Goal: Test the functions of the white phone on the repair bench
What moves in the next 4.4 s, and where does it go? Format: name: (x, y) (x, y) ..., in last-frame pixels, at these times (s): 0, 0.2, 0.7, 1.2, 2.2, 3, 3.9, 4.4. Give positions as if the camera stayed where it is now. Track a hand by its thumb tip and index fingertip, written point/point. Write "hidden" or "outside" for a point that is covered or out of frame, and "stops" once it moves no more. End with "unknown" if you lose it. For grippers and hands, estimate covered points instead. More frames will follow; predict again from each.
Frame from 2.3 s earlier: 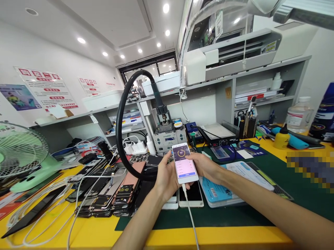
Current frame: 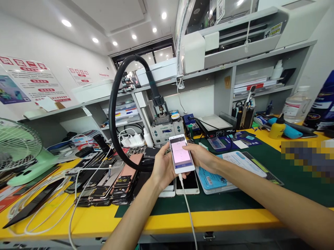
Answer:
right hand: (181, 148)/(176, 148) (181, 151)/(177, 149) (182, 160)/(177, 151) (182, 158)/(177, 151) (181, 159)/(177, 151) (182, 155)/(177, 150) (182, 164)/(177, 151) (182, 160)/(178, 151)

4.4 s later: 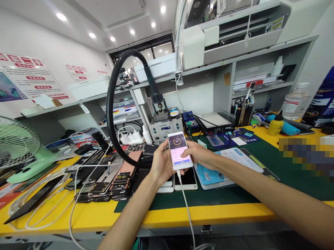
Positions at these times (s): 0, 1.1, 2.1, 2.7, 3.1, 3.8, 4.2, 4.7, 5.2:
right hand: (180, 156)/(176, 147) (180, 154)/(176, 147) (182, 153)/(177, 147) (179, 151)/(175, 146) (178, 150)/(175, 146) (180, 157)/(176, 148) (180, 156)/(176, 148) (181, 152)/(176, 147) (181, 146)/(179, 148)

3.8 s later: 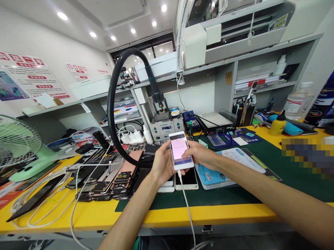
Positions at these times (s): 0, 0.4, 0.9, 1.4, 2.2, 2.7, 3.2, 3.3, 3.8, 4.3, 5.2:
right hand: (181, 157)/(177, 147) (181, 156)/(177, 148) (182, 152)/(177, 147) (182, 146)/(180, 148) (182, 158)/(178, 147) (184, 159)/(178, 147) (183, 159)/(177, 147) (183, 158)/(177, 147) (182, 154)/(177, 146) (182, 157)/(177, 147) (181, 147)/(179, 147)

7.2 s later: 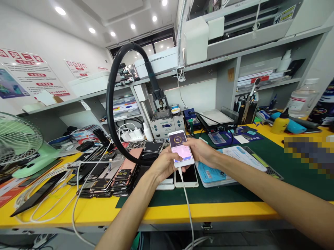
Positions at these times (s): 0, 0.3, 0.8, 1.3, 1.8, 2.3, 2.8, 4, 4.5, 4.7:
left hand: (184, 161)/(185, 148) (180, 159)/(185, 146) (176, 156)/(185, 142) (174, 152)/(185, 141) (173, 151)/(185, 141) (178, 156)/(183, 146) (178, 157)/(184, 144) (182, 158)/(183, 144) stops
right hand: (182, 144)/(178, 144) (183, 144)/(177, 143) (183, 143)/(177, 142) (182, 152)/(176, 143) (182, 142)/(176, 144) stops

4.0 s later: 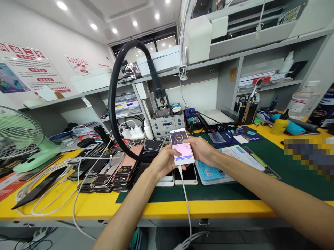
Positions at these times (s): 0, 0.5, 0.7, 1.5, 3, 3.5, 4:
left hand: (182, 156)/(184, 142) (180, 156)/(184, 142) (182, 156)/(185, 142) (180, 159)/(184, 144) (174, 138)/(187, 138) (174, 138)/(187, 139) (172, 136)/(187, 139)
right hand: (182, 140)/(177, 141) (182, 141)/(176, 142) (183, 140)/(177, 141) (182, 141)/(176, 142) (184, 136)/(175, 141) (184, 134)/(174, 140) (185, 131)/(174, 138)

